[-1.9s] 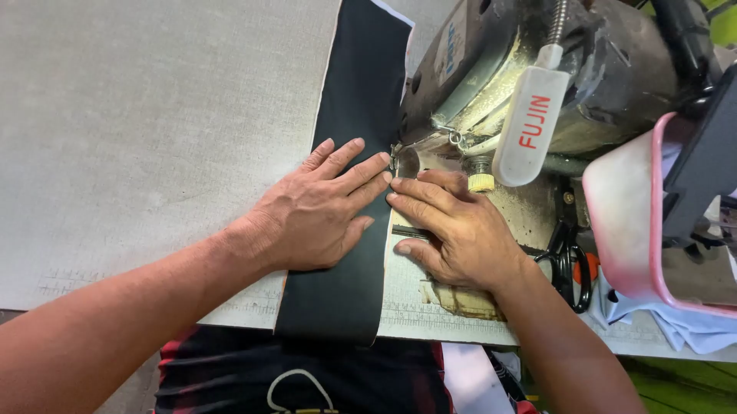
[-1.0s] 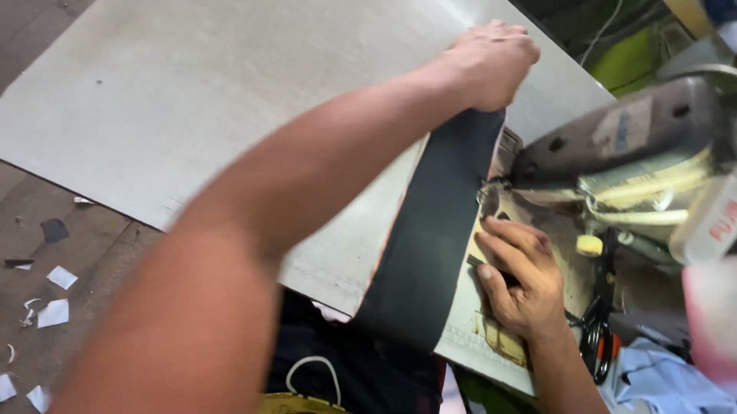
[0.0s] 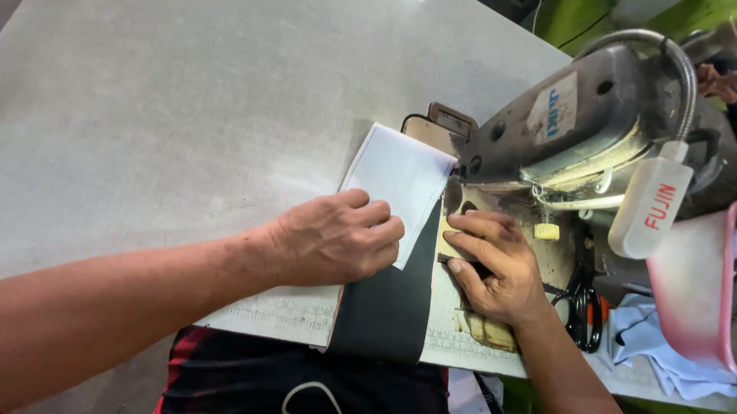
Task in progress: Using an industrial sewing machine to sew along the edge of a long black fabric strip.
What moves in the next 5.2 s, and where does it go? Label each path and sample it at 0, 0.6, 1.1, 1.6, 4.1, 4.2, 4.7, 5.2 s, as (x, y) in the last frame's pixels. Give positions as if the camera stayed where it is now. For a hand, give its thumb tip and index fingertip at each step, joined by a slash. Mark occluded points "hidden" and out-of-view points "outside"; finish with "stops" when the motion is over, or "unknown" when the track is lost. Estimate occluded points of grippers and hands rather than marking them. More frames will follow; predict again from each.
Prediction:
long black fabric strip: (397, 282) (399, 278) (399, 279) (396, 287) (401, 191) (410, 186) (416, 172) (406, 166)
left hand: (383, 247)/(373, 245) (381, 251)/(381, 246) (380, 253)/(382, 245) (379, 253)/(381, 247) (395, 328)/(432, 307) (399, 318)/(431, 304) (435, 262)/(440, 250) (418, 250)/(435, 211)

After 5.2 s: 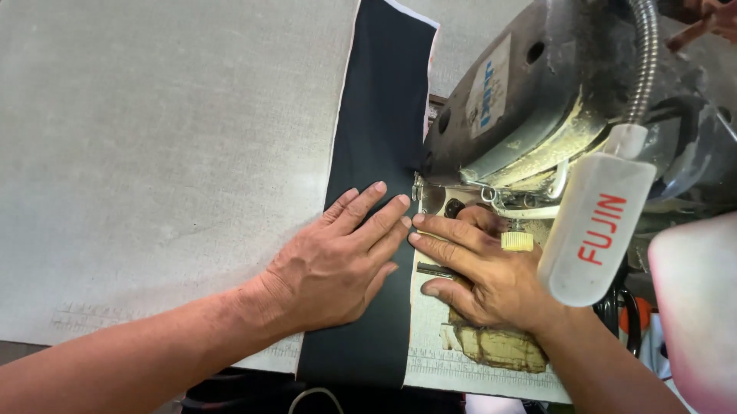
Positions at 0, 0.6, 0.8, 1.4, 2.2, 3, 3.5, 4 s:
long black fabric strip: (371, 173) (373, 168) (378, 162) (368, 192) (370, 176) (370, 191) (368, 188) (369, 180)
left hand: (392, 266)/(408, 221) (393, 251)/(411, 207) (398, 249)/(415, 203) (394, 326)/(404, 248) (391, 295)/(410, 225) (387, 313)/(404, 244) (388, 313)/(400, 240) (385, 304)/(402, 235)
right hand: (425, 288)/(417, 236) (429, 284)/(422, 224) (431, 283)/(425, 222) (420, 310)/(416, 251) (424, 283)/(419, 228) (421, 304)/(416, 249) (416, 308)/(412, 247) (419, 297)/(411, 239)

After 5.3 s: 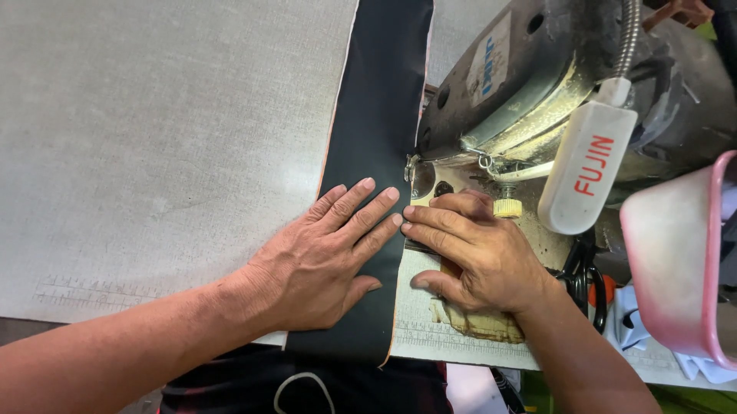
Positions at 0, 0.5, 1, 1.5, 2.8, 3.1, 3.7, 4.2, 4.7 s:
long black fabric strip: (366, 167) (367, 154) (375, 136) (366, 179) (374, 143) (375, 139) (363, 156) (368, 164) (373, 143)
left hand: (379, 288)/(401, 217) (382, 269)/(403, 201) (392, 249)/(414, 191) (389, 306)/(403, 258) (383, 249)/(403, 201) (387, 240)/(405, 193) (396, 411)/(411, 318) (377, 269)/(399, 224) (381, 262)/(404, 213)
right hand: (410, 281)/(407, 226) (411, 267)/(409, 211) (423, 251)/(422, 194) (412, 291)/(406, 229) (414, 263)/(412, 205) (416, 257)/(414, 200) (417, 275)/(409, 230) (405, 293)/(404, 236) (409, 277)/(407, 222)

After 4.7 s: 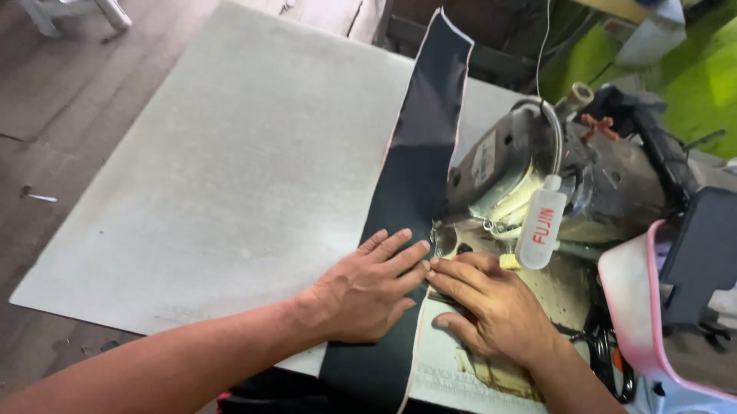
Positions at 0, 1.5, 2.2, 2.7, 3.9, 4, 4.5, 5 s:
long black fabric strip: (405, 207) (395, 228) (397, 206) (395, 187) (400, 237) (397, 242) (396, 226) (400, 216)
left hand: (410, 304)/(430, 263) (400, 329)/(421, 272) (405, 306)/(422, 251) (415, 266)/(427, 225) (427, 367)/(434, 296) (430, 393)/(435, 321) (414, 319)/(424, 263) (414, 305)/(427, 251)
right hand: (434, 316)/(432, 270) (426, 328)/(421, 290) (429, 310)/(426, 269) (432, 288)/(430, 245) (444, 311)/(437, 276) (434, 318)/(429, 278) (429, 315)/(426, 271) (438, 298)/(432, 260)

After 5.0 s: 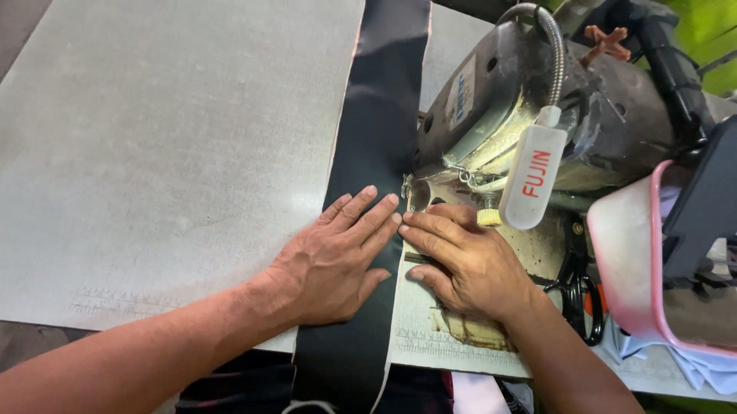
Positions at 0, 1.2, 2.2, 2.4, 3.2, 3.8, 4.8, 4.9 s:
long black fabric strip: (367, 178) (363, 194) (364, 186) (363, 179) (362, 195) (366, 205) (366, 182) (363, 176)
left hand: (386, 275)/(399, 216) (371, 334)/(391, 303) (345, 323)/(340, 245) (345, 322)/(340, 244) (344, 325)/(337, 244) (363, 285)/(354, 237) (381, 274)/(396, 233) (382, 273)/(398, 230)
right hand: (412, 268)/(405, 227) (390, 296)/(375, 245) (395, 316)/(377, 253) (374, 332)/(354, 257) (408, 327)/(395, 262) (416, 329)/(400, 261) (414, 323)/(399, 250) (414, 323)/(399, 248)

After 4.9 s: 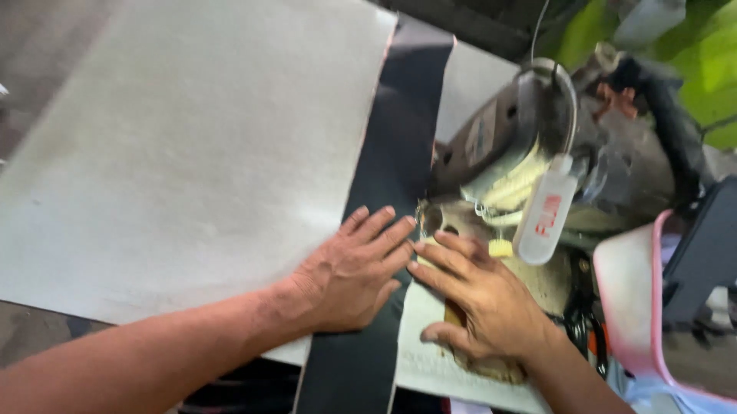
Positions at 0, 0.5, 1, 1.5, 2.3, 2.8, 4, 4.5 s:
long black fabric strip: (383, 195) (389, 190) (388, 189) (378, 230) (390, 204) (391, 202) (389, 217) (389, 229)
left hand: (395, 288)/(412, 248) (397, 284)/(414, 241) (399, 276)/(417, 234) (412, 405)/(417, 319) (398, 282)/(415, 251) (399, 285)/(412, 253) (413, 345)/(425, 271) outside/(433, 378)
right hand: (423, 337)/(413, 265) (423, 331)/(417, 261) (422, 320)/(416, 255) (430, 340)/(421, 292) (414, 342)/(418, 283) (413, 340)/(418, 279) (431, 319)/(428, 282) (415, 350)/(400, 288)

